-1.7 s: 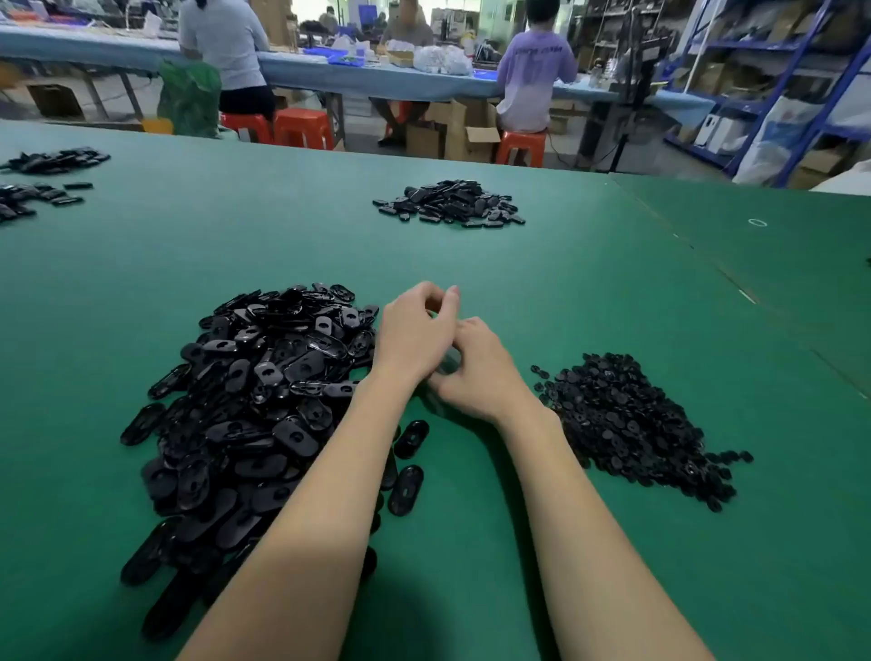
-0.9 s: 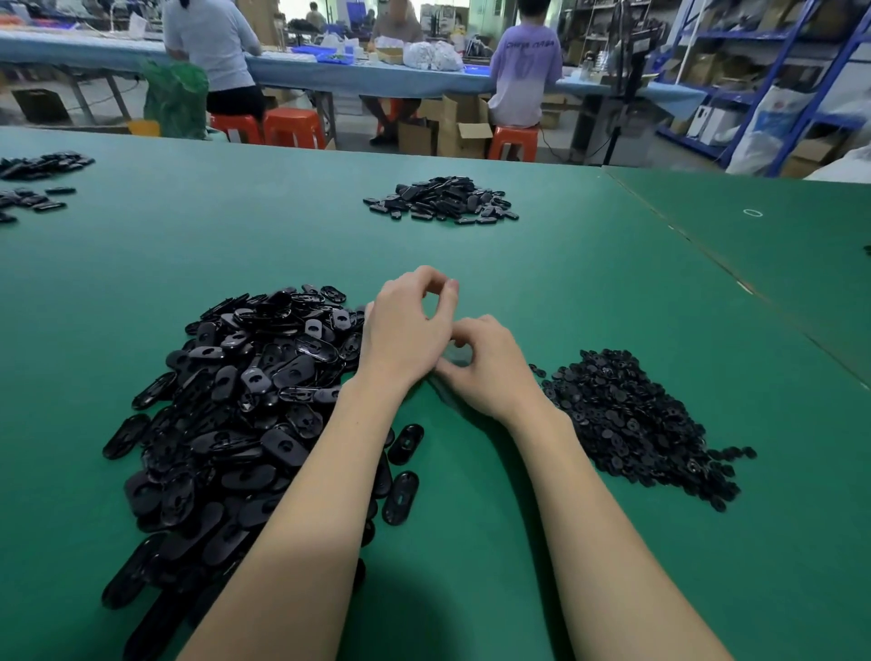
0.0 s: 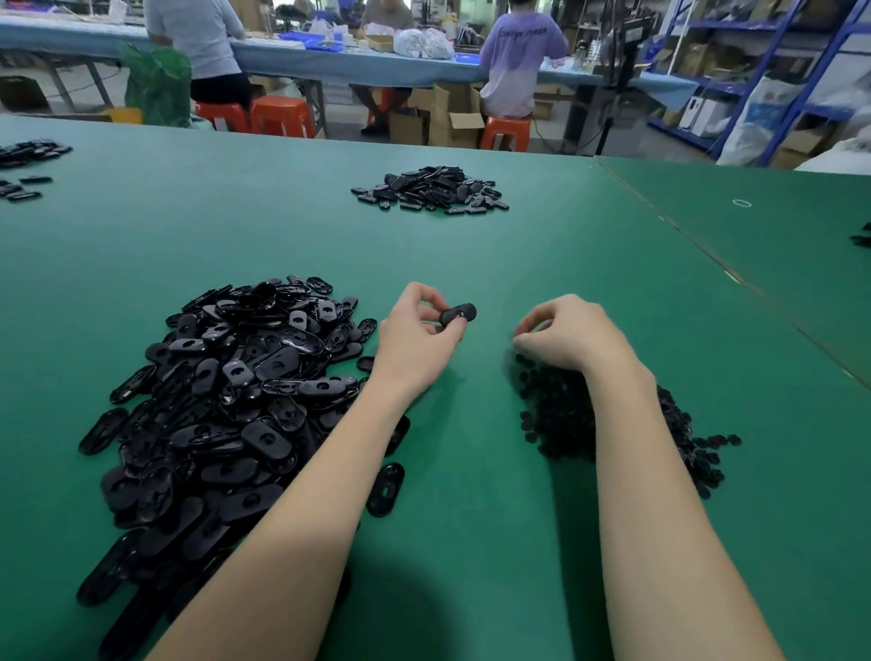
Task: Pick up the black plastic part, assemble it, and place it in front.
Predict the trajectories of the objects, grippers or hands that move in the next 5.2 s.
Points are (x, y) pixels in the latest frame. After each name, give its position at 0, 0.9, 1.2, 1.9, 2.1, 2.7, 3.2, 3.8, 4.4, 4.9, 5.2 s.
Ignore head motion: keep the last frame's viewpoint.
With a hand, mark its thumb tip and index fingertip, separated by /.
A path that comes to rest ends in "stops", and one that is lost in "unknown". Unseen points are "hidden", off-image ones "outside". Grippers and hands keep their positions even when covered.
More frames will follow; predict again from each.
black oval plastic part: (459, 313) (448, 319) (451, 317) (446, 305) (449, 307) (455, 305) (454, 311) (457, 319) (457, 286) (445, 269) (444, 269)
left hand: (460, 320)/(446, 312) (449, 327)/(447, 298) (445, 312)/(442, 302) (442, 310)/(440, 299) (446, 313)/(444, 302) (454, 318)/(452, 306) (450, 322)/(455, 305) (455, 331)/(457, 320) (450, 300)/(451, 283) (432, 267)/(446, 257) (434, 260)/(438, 256)
right hand: (522, 341)/(514, 339) (509, 344)/(503, 339) (461, 308)/(463, 303) (460, 313)/(459, 308) (460, 311)/(462, 308) (459, 311)/(467, 306) (460, 312)/(468, 309) (461, 327)/(472, 329) (500, 290)/(500, 298) (502, 294)/(496, 302) (477, 312)/(473, 321)

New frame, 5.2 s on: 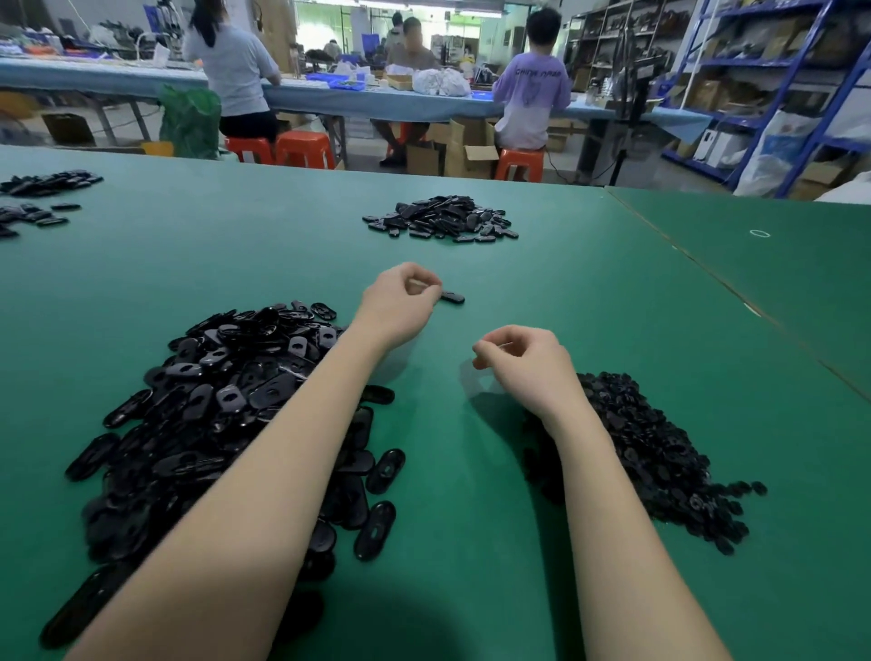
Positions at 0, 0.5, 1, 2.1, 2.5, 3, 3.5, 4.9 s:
flat black oval plastic part: hidden hidden (454, 355) (448, 338) (430, 351) (392, 336) (391, 346) (391, 346)
left hand: (437, 288)/(441, 284) (434, 301)/(444, 328) (449, 345)/(458, 333) (442, 341)/(447, 328) (417, 347)/(425, 330) (390, 343)/(388, 318) (385, 358)/(351, 341) (342, 337)/(339, 327)
right hand: (479, 342)/(475, 351) (392, 393)/(411, 393) (468, 341)/(459, 353) (533, 394)/(516, 391) (519, 382)/(497, 386) (513, 385)/(490, 386) stops

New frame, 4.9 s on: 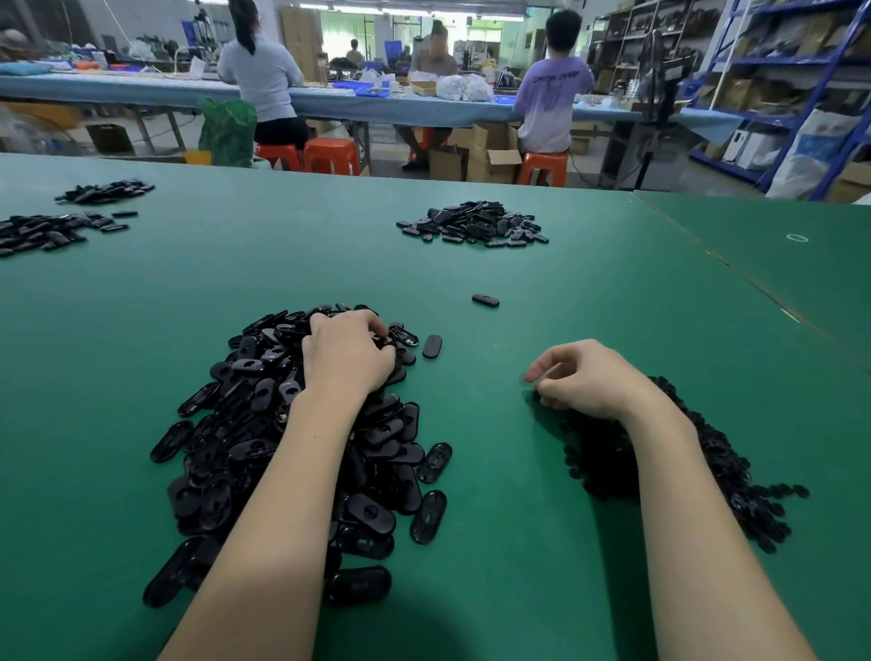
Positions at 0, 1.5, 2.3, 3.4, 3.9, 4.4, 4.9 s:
black oval plastic part: hidden (512, 326) (511, 329) (508, 344) (509, 334) (488, 311) (488, 311)
small black round insert: (536, 394) (527, 327) hidden hidden hidden hidden hidden
left hand: (388, 337)/(385, 328) (498, 324)/(506, 317) (506, 325)/(513, 318) (511, 354)/(509, 342) (506, 342)/(509, 327) (488, 307)/(480, 300) (487, 317)/(488, 326)
right hand: (550, 387)/(528, 385) (528, 327)/(534, 320) (517, 330)/(531, 322) (517, 354)/(525, 350) (536, 335)/(539, 335) (541, 392)/(530, 395) (503, 375)/(502, 376)

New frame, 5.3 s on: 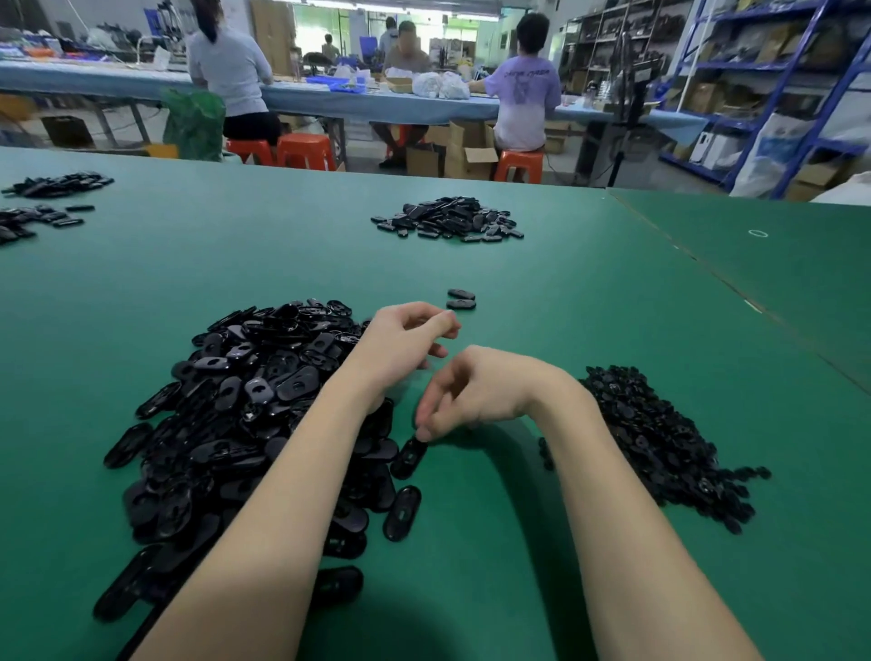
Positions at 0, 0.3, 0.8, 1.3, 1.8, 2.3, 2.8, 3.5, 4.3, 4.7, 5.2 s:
black oval plastic part: (408, 457) (420, 435) (469, 341) (459, 334) (473, 329) (474, 331) (475, 331) (475, 322) (472, 328) (475, 333) (487, 335)
small black round insert: hidden hidden hidden hidden (500, 330) (485, 331) (483, 331) hidden hidden hidden hidden
left hand: (449, 317)/(457, 327) (455, 322)/(462, 332) (469, 329)/(481, 355) (457, 351)/(460, 332) (468, 333)/(472, 321) (465, 332)/(480, 320) (466, 329)/(481, 323) (466, 331)/(475, 309) (472, 337)/(468, 325) (476, 344)/(473, 330) (484, 346)/(486, 326)
right hand: (419, 437)/(421, 427) (431, 411)/(427, 416) (482, 322)/(487, 328) (522, 403)/(531, 391) (508, 327)/(502, 332) (490, 330)/(491, 331) (489, 337)/(488, 334) (479, 322)/(490, 330) (477, 334)/(491, 334) (478, 339)/(495, 341) (497, 333)/(504, 333)

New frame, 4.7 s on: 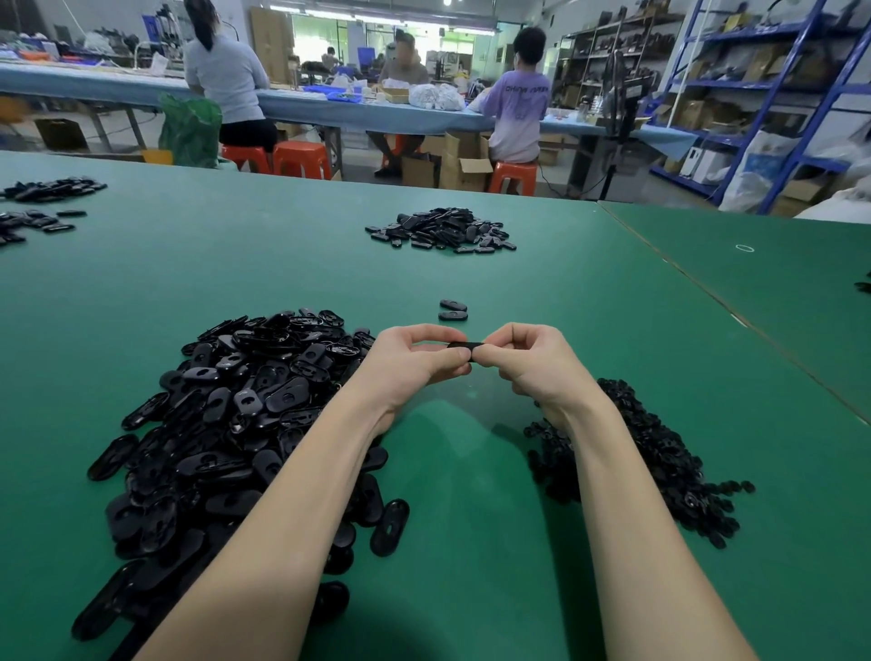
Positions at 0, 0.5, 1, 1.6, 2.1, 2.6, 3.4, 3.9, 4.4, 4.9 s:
black oval plastic part: (465, 346) (477, 348) (451, 310) stops
black oval plastic part: hidden hidden hidden hidden (338, 411) (422, 324) (465, 358) (468, 357) (476, 353) (481, 360)
small black round insert: hidden hidden hidden hidden hidden hidden hidden (514, 401) (486, 355) (489, 362)
left hand: (466, 357)/(463, 342) (474, 359)/(476, 339) (452, 307)/(443, 303) (481, 373)/(481, 371) unknown
right hand: (469, 352)/(485, 354) (487, 346)/(494, 346) (496, 344)/(498, 348) (489, 331)/(486, 334) (355, 402)/(343, 396) (437, 336)/(444, 335) (515, 436)/(516, 419) (517, 402)/(511, 398) (490, 354)/(491, 356) (489, 358)/(491, 358)

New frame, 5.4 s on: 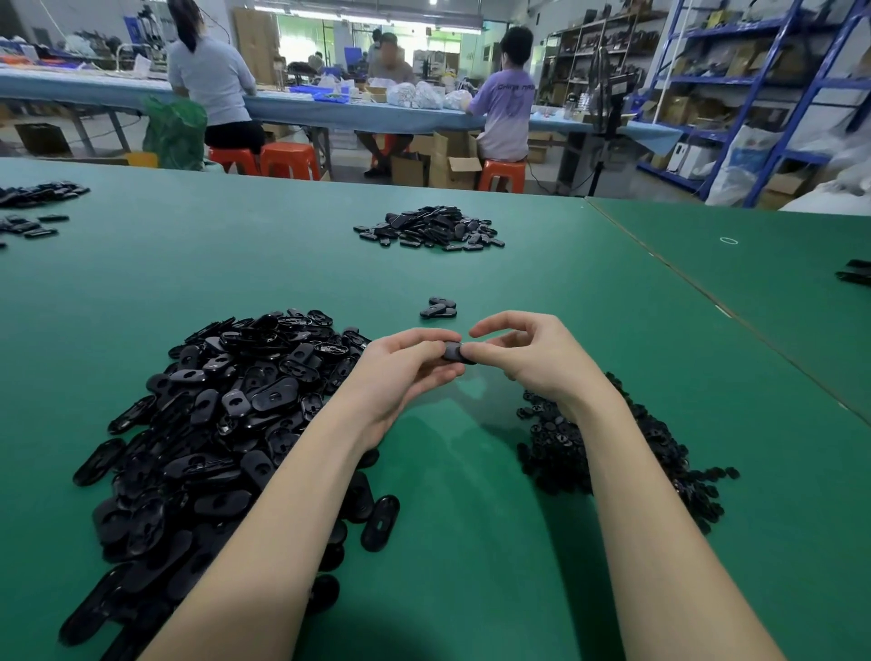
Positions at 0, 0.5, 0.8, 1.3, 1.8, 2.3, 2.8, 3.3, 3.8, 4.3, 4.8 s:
black oval plastic part: (457, 353) (455, 354) (448, 362) (453, 363) (455, 363) (468, 347) (439, 309) (435, 314) stops
left hand: (442, 348)/(458, 342) (454, 361)/(455, 350) (452, 371)/(452, 361) (451, 372)/(454, 361) (455, 373)/(458, 363) (466, 356)/(464, 338) (439, 310)/(429, 297) (457, 372)/(451, 375) (342, 381)/(351, 368) (346, 372)/(361, 360) (350, 383)/(370, 376)
right hand: (460, 343)/(470, 338) (464, 353)/(469, 355) (458, 361)/(465, 364) (458, 368)/(466, 364) (460, 371)/(473, 369) (480, 351)/(482, 340) (482, 357)/(480, 356) (469, 367)/(470, 369) (472, 340)/(468, 346) (478, 351)/(476, 355) (484, 366)/(481, 370)

